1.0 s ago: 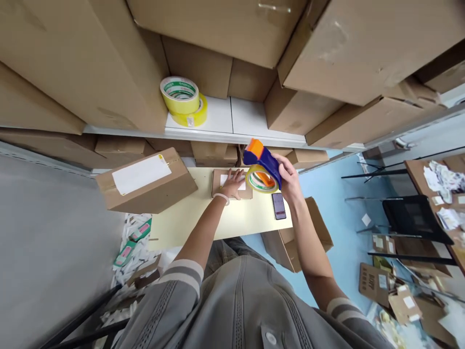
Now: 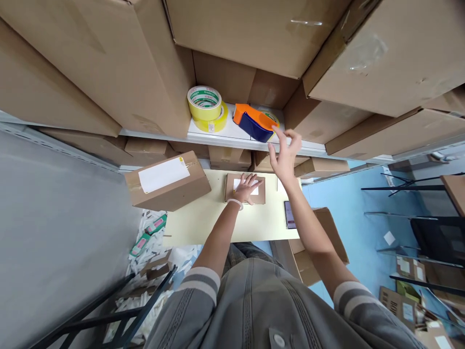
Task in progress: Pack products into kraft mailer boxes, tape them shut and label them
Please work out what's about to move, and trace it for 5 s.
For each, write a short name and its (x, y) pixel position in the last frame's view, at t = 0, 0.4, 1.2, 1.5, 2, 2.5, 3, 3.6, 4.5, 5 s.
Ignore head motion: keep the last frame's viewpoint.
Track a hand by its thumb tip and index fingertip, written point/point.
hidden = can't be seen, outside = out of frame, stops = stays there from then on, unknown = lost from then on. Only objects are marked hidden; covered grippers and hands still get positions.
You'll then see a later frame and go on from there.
small kraft mailer box: (246, 188) (246, 188) (246, 189) (246, 194) (251, 221) (250, 213) (250, 213) (251, 214) (260, 214) (257, 214)
left hand: (251, 205)/(261, 182) (251, 206)/(261, 181) (227, 199)/(222, 193) (226, 204)/(222, 199) (232, 227)/(232, 220) (233, 212)/(230, 214) (234, 210)/(231, 214) (227, 222)/(231, 218) (237, 213)/(239, 213) (232, 216)/(236, 217)
right hand: (270, 147)/(272, 130) (267, 191)/(269, 188) (266, 196)/(261, 195) (266, 200)/(261, 200) (271, 218)/(270, 216) (271, 211)/(269, 208) (270, 211)/(267, 210) (282, 212)/(269, 211) (286, 211)/(275, 206) (286, 210)/(275, 208)

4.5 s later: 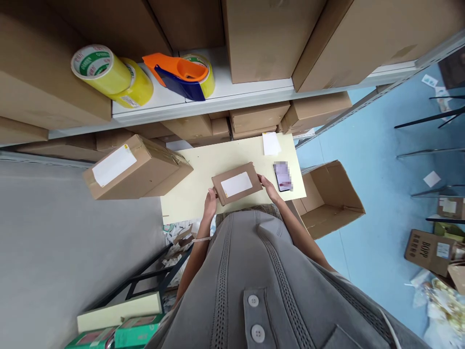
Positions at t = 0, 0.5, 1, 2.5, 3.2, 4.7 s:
small kraft mailer box: (237, 184) (237, 185) (236, 184) (221, 180) (218, 176) (216, 179)
white shipping label: hidden hidden hidden hidden (271, 142) (263, 169)
left hand: (209, 187)/(218, 187) (208, 191)/(218, 191) (191, 185)/(208, 186) (188, 182)/(200, 182) (199, 181)/(198, 183) (261, 173)/(261, 177)

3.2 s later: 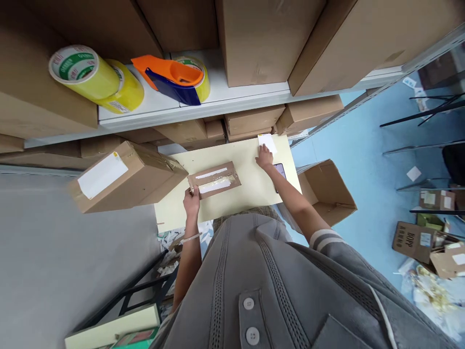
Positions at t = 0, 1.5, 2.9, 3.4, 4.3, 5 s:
white shipping label: (267, 143) (261, 173) (251, 196) (248, 192) (247, 191) (252, 196)
folded strip of white labels: (267, 143) (266, 147) (265, 156) (268, 146) stops
left hand: (195, 187)/(194, 188) (259, 176)/(259, 180) (251, 184)/(251, 189) (245, 181)/(244, 184) (246, 182)/(249, 178) (251, 189)/(253, 175)
right hand: (254, 157)/(258, 147) (255, 192)/(249, 191) (250, 178)/(254, 177) (265, 160)/(261, 162) (249, 182)/(252, 188) (253, 183)/(252, 186)

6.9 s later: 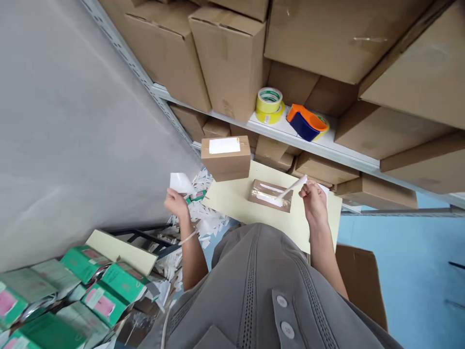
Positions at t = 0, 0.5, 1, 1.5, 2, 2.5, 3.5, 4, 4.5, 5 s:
white shipping label: (293, 187) (271, 178) (278, 182) (262, 177) (271, 184) (271, 193) stops
right hand: (306, 182)/(309, 189) (282, 177)/(281, 181) (294, 181)/(296, 170) (299, 190)/(296, 186) (286, 189)/(288, 192) (283, 199)/(284, 200) (283, 200)/(283, 201) (284, 201)/(288, 195) (282, 203)/(285, 192) (283, 202)/(286, 191)

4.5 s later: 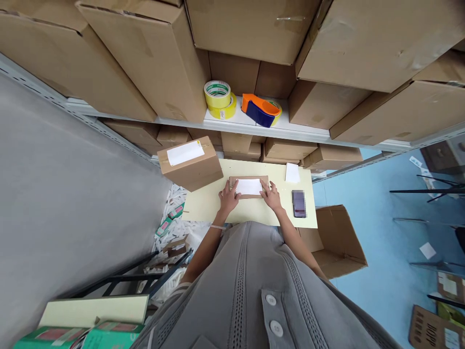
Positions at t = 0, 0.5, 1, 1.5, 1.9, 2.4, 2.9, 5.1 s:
small kraft mailer box: (248, 187) (248, 186) (237, 177) (151, 127) (160, 131) (168, 139) (181, 162) (206, 191)
white shipping label: (248, 186) (248, 186) (240, 176) (156, 125) (163, 129) (166, 137) (180, 161) (204, 191)
left hand: (239, 194)/(237, 182) (239, 194)/(237, 181) (225, 190)/(219, 171) (134, 140)/(121, 126) (134, 139)/(130, 127) (105, 176)/(97, 160) (146, 199)/(139, 180) (187, 201)/(189, 202)
right hand: (261, 192)/(261, 181) (262, 191)/(262, 180) (259, 180)/(257, 163) (189, 127)/(189, 106) (189, 126)/(191, 113) (213, 150)/(221, 132) (215, 170)/(219, 150) (218, 193)/(221, 185)

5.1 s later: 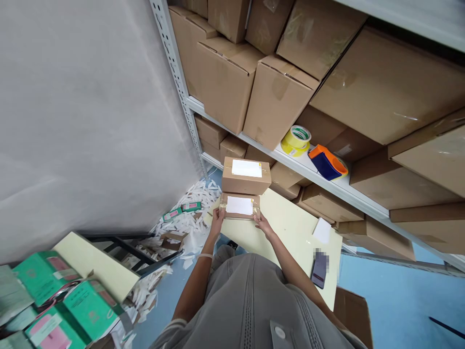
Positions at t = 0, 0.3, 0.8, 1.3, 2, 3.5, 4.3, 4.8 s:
green and pink product box: (92, 308) (92, 308) (92, 308) (92, 308) (92, 308) (178, 289) (268, 264) (276, 240)
left hand: (224, 208)/(222, 209) (225, 206)/(221, 206) (183, 235)/(169, 226) outside outside outside/(132, 335) (272, 288)/(270, 260) (282, 236)/(283, 225)
right hand: (252, 215)/(255, 208) (252, 213)/(256, 206) (314, 231)/(317, 222) (255, 255)/(254, 234) (143, 315)/(160, 281) (154, 328)/(158, 310) unknown

